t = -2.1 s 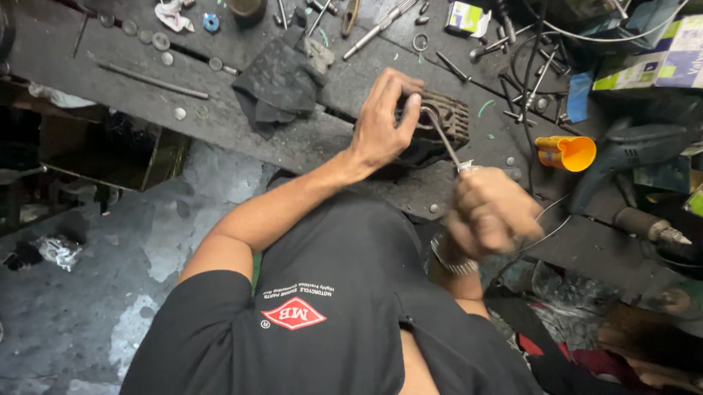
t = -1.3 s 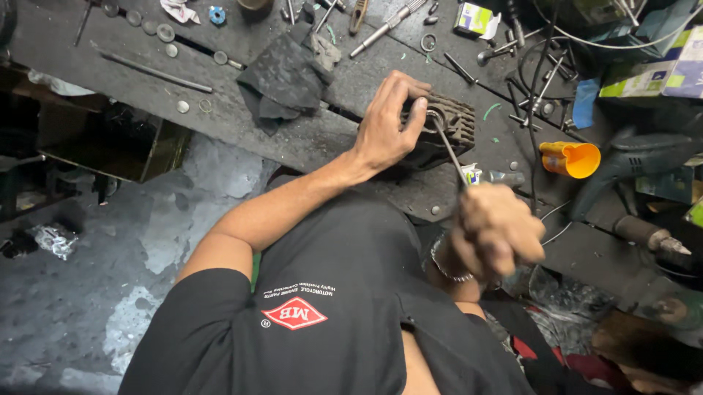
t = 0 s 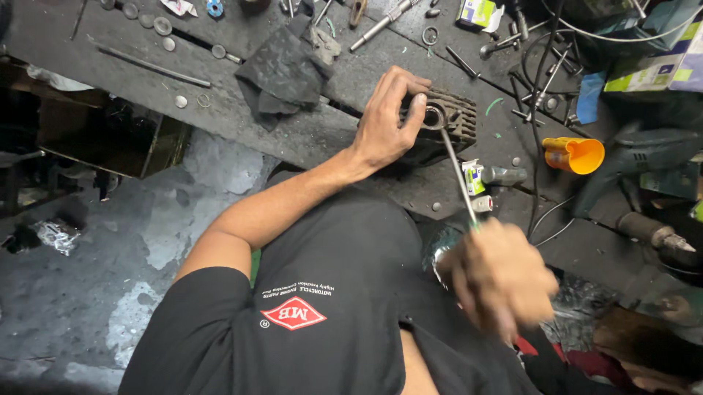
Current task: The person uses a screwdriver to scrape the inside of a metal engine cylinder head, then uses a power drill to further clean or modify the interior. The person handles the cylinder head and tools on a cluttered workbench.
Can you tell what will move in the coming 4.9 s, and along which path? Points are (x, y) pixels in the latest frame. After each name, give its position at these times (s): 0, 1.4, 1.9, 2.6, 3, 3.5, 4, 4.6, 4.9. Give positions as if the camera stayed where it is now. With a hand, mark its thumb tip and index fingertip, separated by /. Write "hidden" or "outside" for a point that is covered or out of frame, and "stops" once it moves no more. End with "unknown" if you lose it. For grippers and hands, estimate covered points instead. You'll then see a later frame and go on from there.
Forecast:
long screwdriver with green handle: (471, 214) (453, 182) (466, 225) (440, 169) (433, 178) (441, 179) (467, 163) (487, 165) (490, 164)
right hand: (499, 308)/(480, 285) (464, 273)/(473, 262) (471, 341)/(487, 303) (425, 230)/(437, 225) (400, 240)/(415, 231) (430, 249)/(433, 242) (499, 225)/(511, 232) (521, 208)/(532, 212) (544, 194)/(537, 199)

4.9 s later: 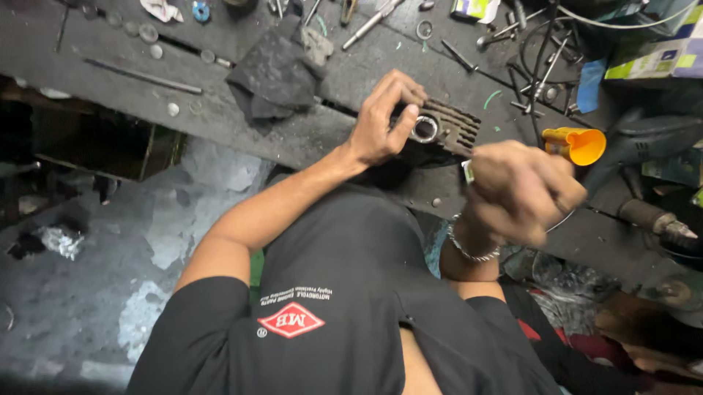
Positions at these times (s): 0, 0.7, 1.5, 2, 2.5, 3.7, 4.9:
finned metal engine cylinder head: (435, 133) (436, 126) (436, 124) (433, 120) (439, 125) (384, 106) (375, 112)
long screwdriver with green handle: (490, 168) (498, 165) (499, 193) (452, 117) (594, 220) (461, 197) (401, 138)
left hand: (415, 107)/(413, 103) (415, 95)/(413, 94) (418, 96)/(416, 93) (418, 86)/(417, 84) (426, 94)/(425, 89) (393, 138)/(358, 51) (375, 136)/(357, 39)
right hand: (544, 195)/(538, 200) (562, 221)/(549, 212) (535, 237)/(529, 235) (507, 123)/(504, 134) outside/(659, 301) (528, 274)/(495, 259) (454, 215)/(468, 214)

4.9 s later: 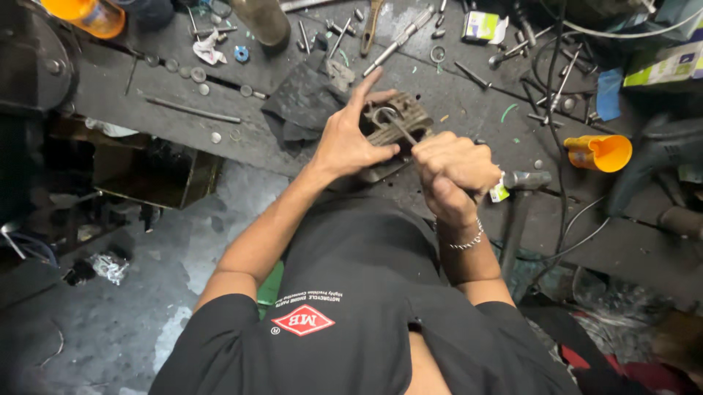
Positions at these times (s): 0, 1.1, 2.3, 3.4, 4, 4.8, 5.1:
finned metal engine cylinder head: (393, 129) (405, 129) (421, 162) stops
long screwdriver with green handle: (415, 144) (438, 167) (461, 183) (486, 181) (479, 180) (490, 194) (487, 193)
left hand: (394, 151)/(374, 67) (413, 157)/(392, 83) (425, 187)/(436, 118) (424, 185)/(433, 116) (428, 186)/(436, 115) (431, 186)/(446, 118) (425, 187)/(440, 119)
right hand: (466, 207)/(482, 210) (481, 201)/(489, 203) (492, 224)/(492, 222) (539, 221)/(528, 221) (534, 217)/(535, 216) (530, 243)/(528, 239) (529, 243)/(533, 233)

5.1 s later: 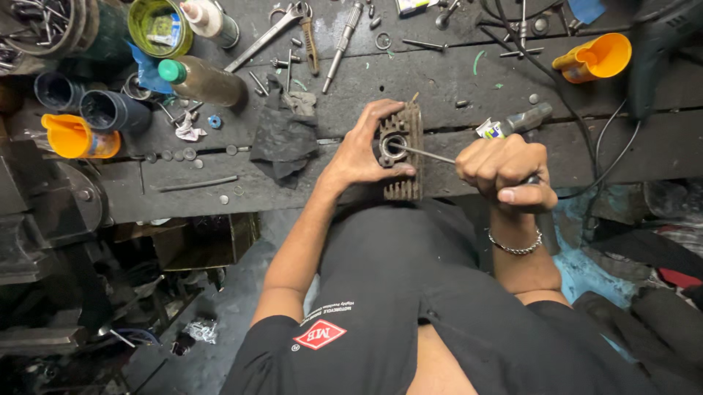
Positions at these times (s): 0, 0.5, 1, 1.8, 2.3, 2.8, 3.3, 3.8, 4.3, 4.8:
finned metal engine cylinder head: (401, 150) (397, 150) (403, 151) (405, 150) (407, 151) (417, 153) (412, 155) (418, 151) (420, 147) (428, 146)
long screwdriver with green handle: (456, 163) (465, 157) (453, 175) (438, 172) (458, 192) (444, 199) (437, 186) (437, 187) (462, 176) (483, 141)
left hand: (412, 173)/(398, 105) (407, 177)/(394, 106) (423, 175)/(386, 108) (420, 172)/(388, 109) (421, 169)/(389, 109) (430, 192)/(405, 113) (427, 180)/(399, 106) (430, 179)/(407, 105) (430, 177)/(414, 99) (439, 172)/(425, 95)
right hand: (512, 198)/(519, 184) (524, 194)/(522, 182) (504, 221)/(508, 215) (467, 228)/(484, 219) (495, 249)/(504, 238) (460, 265)/(479, 253) (465, 227)/(479, 224) (455, 248)/(471, 236) (506, 229)/(514, 219) (551, 174)/(553, 162)

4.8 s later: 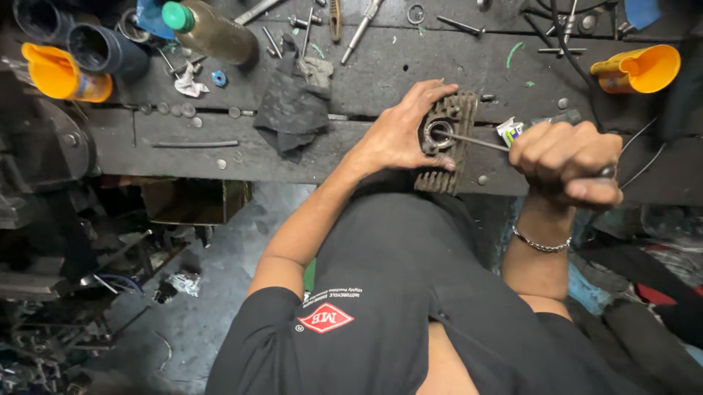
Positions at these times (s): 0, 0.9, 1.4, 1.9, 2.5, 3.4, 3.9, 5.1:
finned metal engine cylinder head: (446, 142) (436, 140) (436, 142) (434, 140) (438, 144) (435, 132) (438, 129) (431, 151)
long screwdriver with green handle: (510, 150) (538, 162) (506, 145) (548, 151) (475, 142) (482, 149) (493, 151) (536, 220)
left hand: (453, 170)/(453, 86) (451, 171)/(420, 94) (452, 169)/(419, 94) (450, 170)/(419, 96) (452, 169)/(423, 95) (423, 152)/(458, 71) (442, 158)/(431, 96) (432, 178)/(412, 113)
right hand: (578, 199)/(581, 184) outside/(611, 190) (687, 158)/(595, 161) outside/(621, 175) (611, 124)/(542, 146) (552, 174)/(501, 169) (640, 238)/(582, 182) (682, 336)/(628, 277)

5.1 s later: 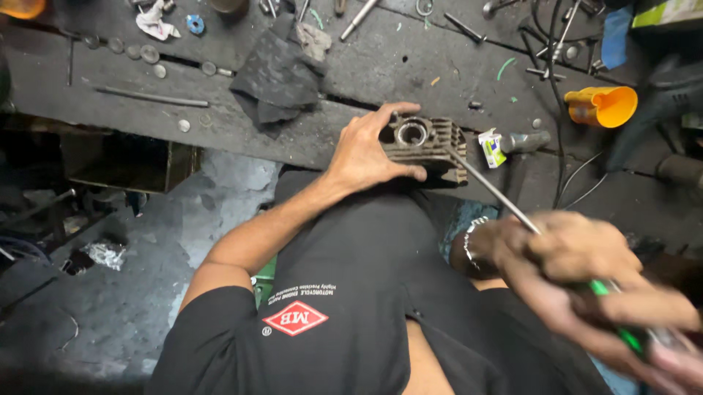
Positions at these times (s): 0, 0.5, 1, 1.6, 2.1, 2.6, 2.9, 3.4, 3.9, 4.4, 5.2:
finned metal engine cylinder head: (425, 148) (416, 134) (416, 142) (427, 151) (430, 150) (424, 144) (423, 142) (416, 131) (413, 130) (413, 132) (417, 145)
long screwdriver with green handle: (534, 229) (439, 157) (522, 201) (504, 196) (484, 190) (480, 179) (472, 167) (514, 222) (446, 155) (497, 204) (421, 162)
left hand: (422, 175)/(413, 106) (423, 164)/(404, 91) (417, 170)/(403, 106) (419, 181)/(417, 97) (423, 178)/(416, 94) (422, 171)/(410, 91) (422, 167)/(409, 95) (424, 158)/(400, 86) (424, 158)/(400, 89) (416, 159)/(398, 86) (421, 181)/(417, 106)
right hand: (653, 346)/(618, 291) (610, 300)/(587, 234) (615, 289)/(566, 249) (598, 294)/(598, 261) (565, 303)/(614, 286) (574, 281)/(582, 246) (579, 268)/(568, 230) (588, 285)/(554, 234) (556, 216)/(511, 176) (590, 294)/(542, 236) (530, 218)/(493, 179)

